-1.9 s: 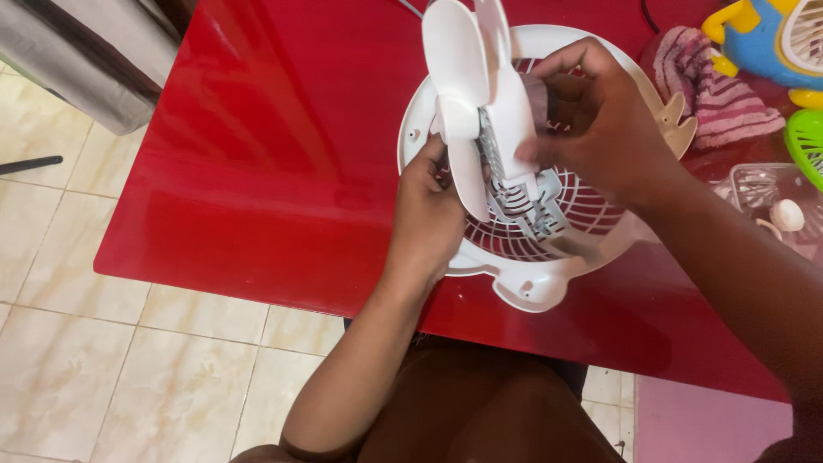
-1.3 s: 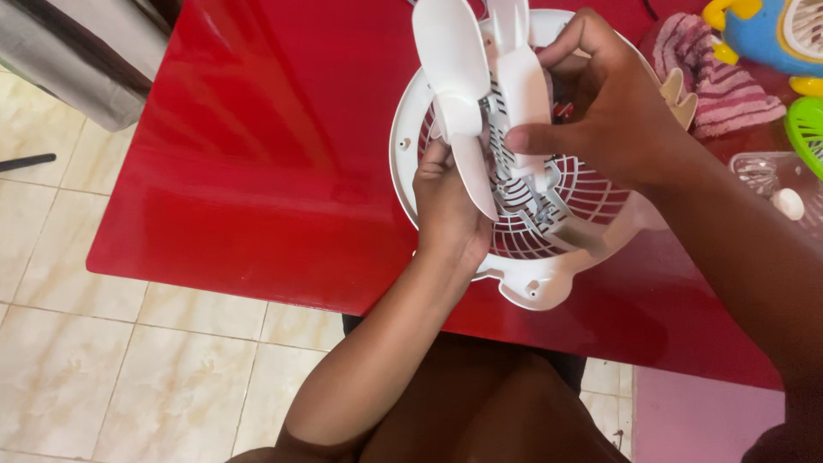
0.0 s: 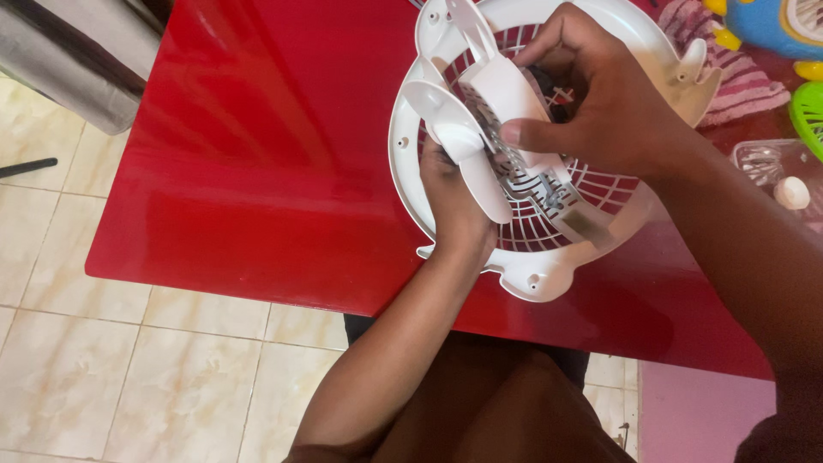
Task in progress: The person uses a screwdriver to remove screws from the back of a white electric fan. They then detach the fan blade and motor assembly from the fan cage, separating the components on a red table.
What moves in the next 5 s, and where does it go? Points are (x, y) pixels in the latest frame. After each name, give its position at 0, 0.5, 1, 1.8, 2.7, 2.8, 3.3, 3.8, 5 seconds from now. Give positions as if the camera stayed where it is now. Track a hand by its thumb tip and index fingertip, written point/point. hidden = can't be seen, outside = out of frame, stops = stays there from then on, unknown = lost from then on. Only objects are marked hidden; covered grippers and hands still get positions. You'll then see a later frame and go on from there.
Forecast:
white fan blade and motor assembly: (499, 109) (505, 105) (500, 104) (495, 115) (500, 118) (496, 122) (486, 145) (484, 133) (490, 104)
left hand: (488, 135)/(474, 116) (491, 133)/(487, 122) (496, 131)/(501, 136) (491, 142)/(493, 132) (502, 151)/(485, 108) (496, 142)/(487, 110) (473, 141)/(498, 114) (468, 137)/(477, 106) (469, 120)/(468, 90)
right hand: (507, 134)/(527, 67) (510, 118)/(534, 59) (505, 127)/(525, 59) (499, 159)/(521, 71) (501, 170)/(515, 72) (499, 176)/(508, 71) (502, 198)/(491, 81) (501, 181)/(501, 77) (503, 147)/(510, 58)

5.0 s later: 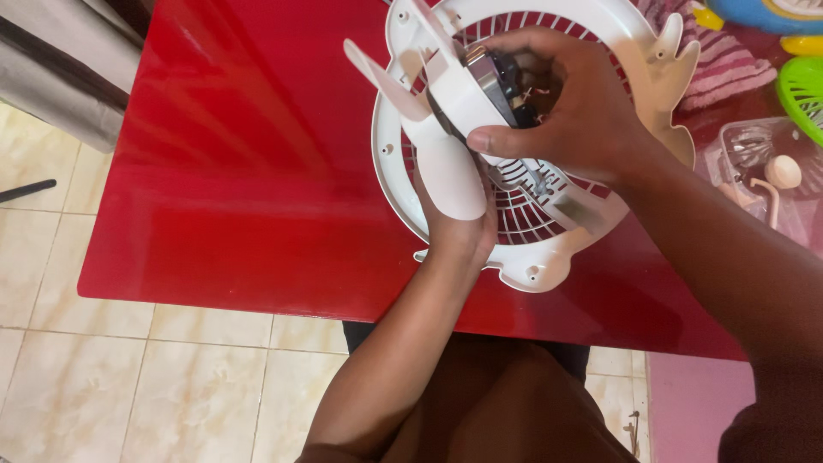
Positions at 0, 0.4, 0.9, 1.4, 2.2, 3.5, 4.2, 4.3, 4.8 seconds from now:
white fan blade and motor assembly: (465, 103) (498, 61) (507, 51) (515, 39) (525, 39) (545, 29) (571, 33) (562, 36) (577, 40)
left hand: (446, 120)/(445, 90) (421, 162)/(436, 156) (356, 207)/(350, 203) (475, 182)/(477, 181) (391, 199)/(376, 194) outside (562, 9)/outside (550, 17)/outside (574, 17)/outside
right hand: (480, 145)/(481, 56) (504, 80)/(506, 39) (513, 57)/(503, 42) (522, 33)/(508, 21) (534, 37)/(518, 29) (549, 90)/(527, 23) (531, 126)/(659, 23) (545, 106)/(640, 14) (489, 122)/(579, 7)

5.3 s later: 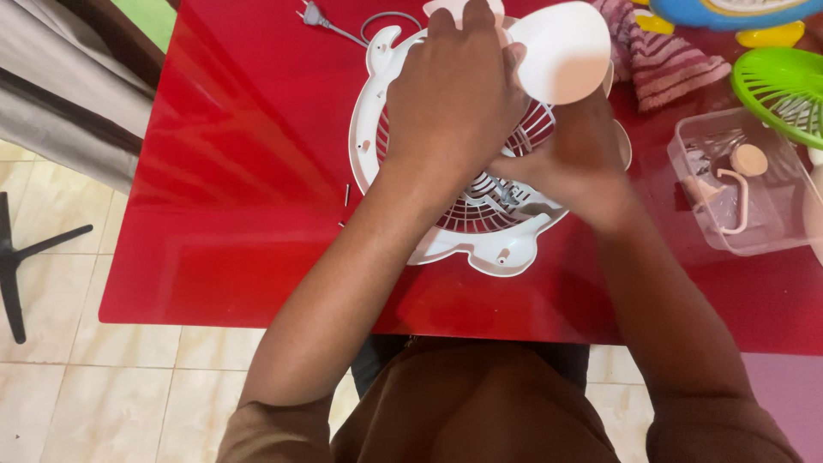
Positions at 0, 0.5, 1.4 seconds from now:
white fan blade and motor assembly: (517, 64) (512, 70) (524, 79)
left hand: (518, 54)/(482, 23) (511, 61)/(471, 20) (501, 80)/(498, 68)
right hand: (484, 158)/(526, 45) (552, 95)/(600, 8) (480, 142)/(588, 25)

